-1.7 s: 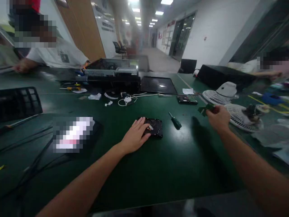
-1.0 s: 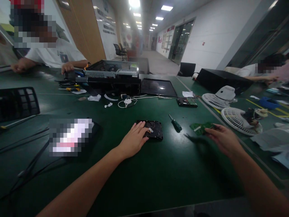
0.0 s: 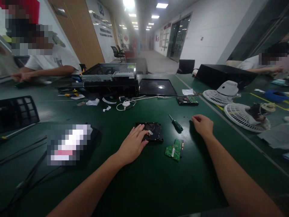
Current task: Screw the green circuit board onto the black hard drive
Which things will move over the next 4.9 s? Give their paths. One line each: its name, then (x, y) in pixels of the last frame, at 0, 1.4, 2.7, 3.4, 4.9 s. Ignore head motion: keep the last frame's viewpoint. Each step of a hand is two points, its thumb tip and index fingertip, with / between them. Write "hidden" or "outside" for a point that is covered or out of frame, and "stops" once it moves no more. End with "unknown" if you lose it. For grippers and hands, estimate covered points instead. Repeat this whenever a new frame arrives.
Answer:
left hand: (147, 140)/(149, 131) (142, 136)/(134, 120) (138, 132)/(133, 121) (141, 135)/(133, 122) (145, 141)/(139, 121)
right hand: (193, 117)/(193, 118) (189, 120)/(191, 119) (188, 120)/(191, 119) (190, 118)/(191, 118) (180, 126)/(178, 123)

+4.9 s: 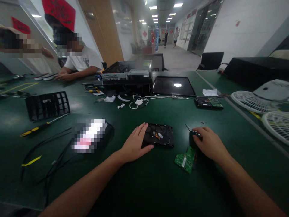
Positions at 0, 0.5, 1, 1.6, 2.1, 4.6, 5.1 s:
green circuit board: (186, 160) (186, 160) (186, 160) (184, 158) (198, 134) (172, 133) (173, 132)
green-handled screwdriver: (194, 133) (194, 134) (197, 139) (203, 146) stops
black hard drive: (158, 135) (161, 136) (162, 137) (164, 140) (162, 140) (154, 142) (154, 142)
left hand: (153, 145)/(149, 123) (164, 148)/(156, 122) (162, 156)/(161, 125) (163, 153)/(160, 127) (162, 155)/(159, 127) unknown
right hand: (195, 134)/(193, 130) (197, 137)/(194, 132) (196, 130)/(194, 128) (182, 168)/(187, 147) (196, 133)/(204, 120) (175, 133)/(179, 125) (176, 132)/(180, 124)

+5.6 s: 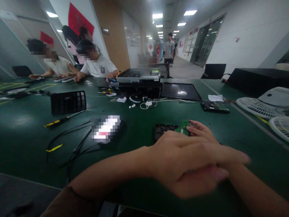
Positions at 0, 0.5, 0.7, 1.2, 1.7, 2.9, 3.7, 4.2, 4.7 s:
green circuit board: (184, 128) (171, 118) (171, 117) (172, 118) (182, 125) (189, 141) (193, 142) (187, 138) (191, 144)
black hard drive: (166, 131) (168, 130) (167, 127) (167, 130) (170, 138) (173, 140) (176, 136) (174, 135) (179, 140)
left hand: (208, 170)/(219, 156) (166, 145)/(170, 127) (166, 142)/(170, 127) (163, 146)/(168, 130) (179, 134)/(178, 125) (177, 140)/(175, 134) (180, 142)/(176, 136) (180, 146)/(177, 133) (179, 147)/(170, 126)
right hand: (187, 128)/(189, 122) (184, 124)/(186, 119) (184, 125)/(187, 119) (182, 126)/(188, 118) (180, 129)/(182, 116) (179, 136)/(180, 123) (199, 125)/(197, 122) (216, 124)/(214, 124) (218, 120)/(217, 121)

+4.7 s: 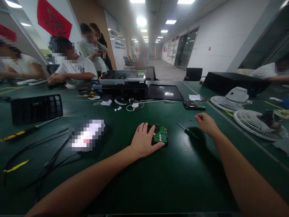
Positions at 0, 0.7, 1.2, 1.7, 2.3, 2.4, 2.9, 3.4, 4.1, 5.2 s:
green-handled screwdriver: (190, 133) (190, 133) (190, 133) (190, 133) (189, 132) (189, 132) (187, 119) (182, 116) (179, 117) (175, 117)
black hard drive: (154, 134) (154, 134) (154, 134) (154, 134) (154, 134) (154, 134) (154, 134) (159, 137) stops
left hand: (163, 143)/(155, 125) (164, 145)/(164, 133) (164, 145)/(164, 134) (165, 146)/(164, 134) (165, 146)/(163, 131) (163, 139)/(160, 127) (144, 115)/(143, 122) (154, 127)/(153, 122) (159, 149)/(158, 125) (159, 149)/(159, 126)
right hand: (196, 116)/(196, 117) (166, 125)/(166, 127) (167, 127)/(167, 127) (167, 127)/(166, 126) (175, 119)/(177, 123) (182, 122)/(183, 124) (185, 121)/(184, 119) (179, 117)/(182, 112) (177, 115)/(178, 112) (174, 119)/(177, 104)

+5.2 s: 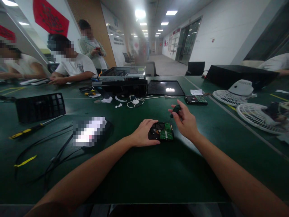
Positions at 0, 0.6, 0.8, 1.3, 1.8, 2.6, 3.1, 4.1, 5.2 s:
left hand: (160, 144)/(159, 121) (160, 144)/(159, 121) (160, 144)/(159, 121) (160, 144)/(159, 121) (160, 144)/(159, 121) (160, 143)/(160, 122) (159, 143)/(163, 127) (160, 143)/(163, 132) (160, 142)/(164, 132)

